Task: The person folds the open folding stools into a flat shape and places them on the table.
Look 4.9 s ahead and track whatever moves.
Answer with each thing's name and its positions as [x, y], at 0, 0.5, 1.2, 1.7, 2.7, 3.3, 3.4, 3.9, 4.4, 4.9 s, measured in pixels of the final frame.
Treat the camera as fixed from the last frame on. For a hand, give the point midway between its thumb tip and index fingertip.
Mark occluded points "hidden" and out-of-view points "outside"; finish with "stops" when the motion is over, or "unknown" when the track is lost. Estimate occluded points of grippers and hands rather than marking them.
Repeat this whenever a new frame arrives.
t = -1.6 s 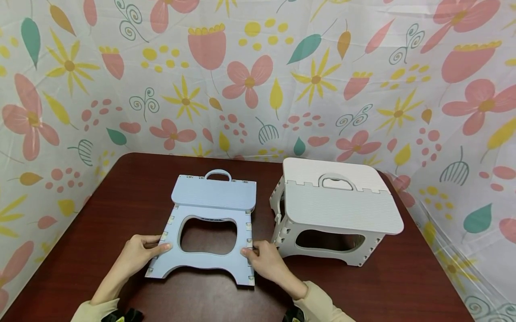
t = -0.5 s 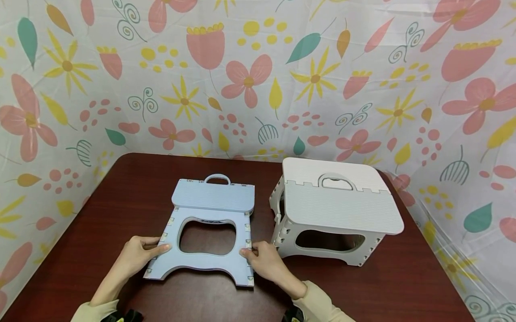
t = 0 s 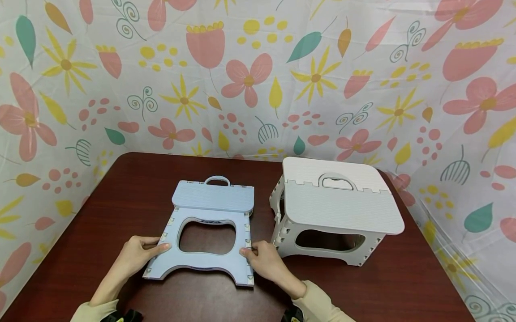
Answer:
left hand: [175, 241] [175, 241] [174, 243] [173, 245] [174, 247] [174, 247] [174, 248] [175, 239] [190, 236] [214, 238]
right hand: [253, 255] [254, 254] [254, 254] [254, 254] [254, 256] [253, 257] [254, 257] [257, 253] [262, 251] [271, 250]

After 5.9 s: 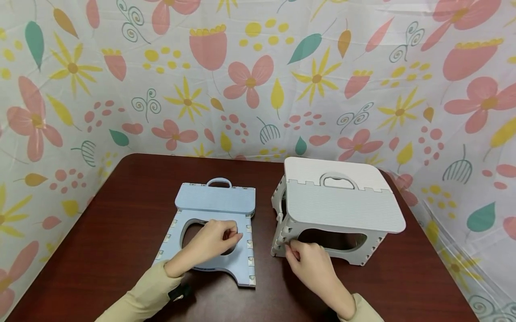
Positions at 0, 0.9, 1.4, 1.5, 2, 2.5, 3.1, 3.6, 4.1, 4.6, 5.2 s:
left hand: [243, 239] [263, 236] [271, 233] [273, 232] [280, 234] [283, 234] [289, 235] [294, 237] [297, 232] stops
right hand: [302, 254] [322, 254] [329, 263] [333, 267] [342, 274] [359, 269] [370, 254] [368, 250] [362, 247] [362, 239] [361, 244]

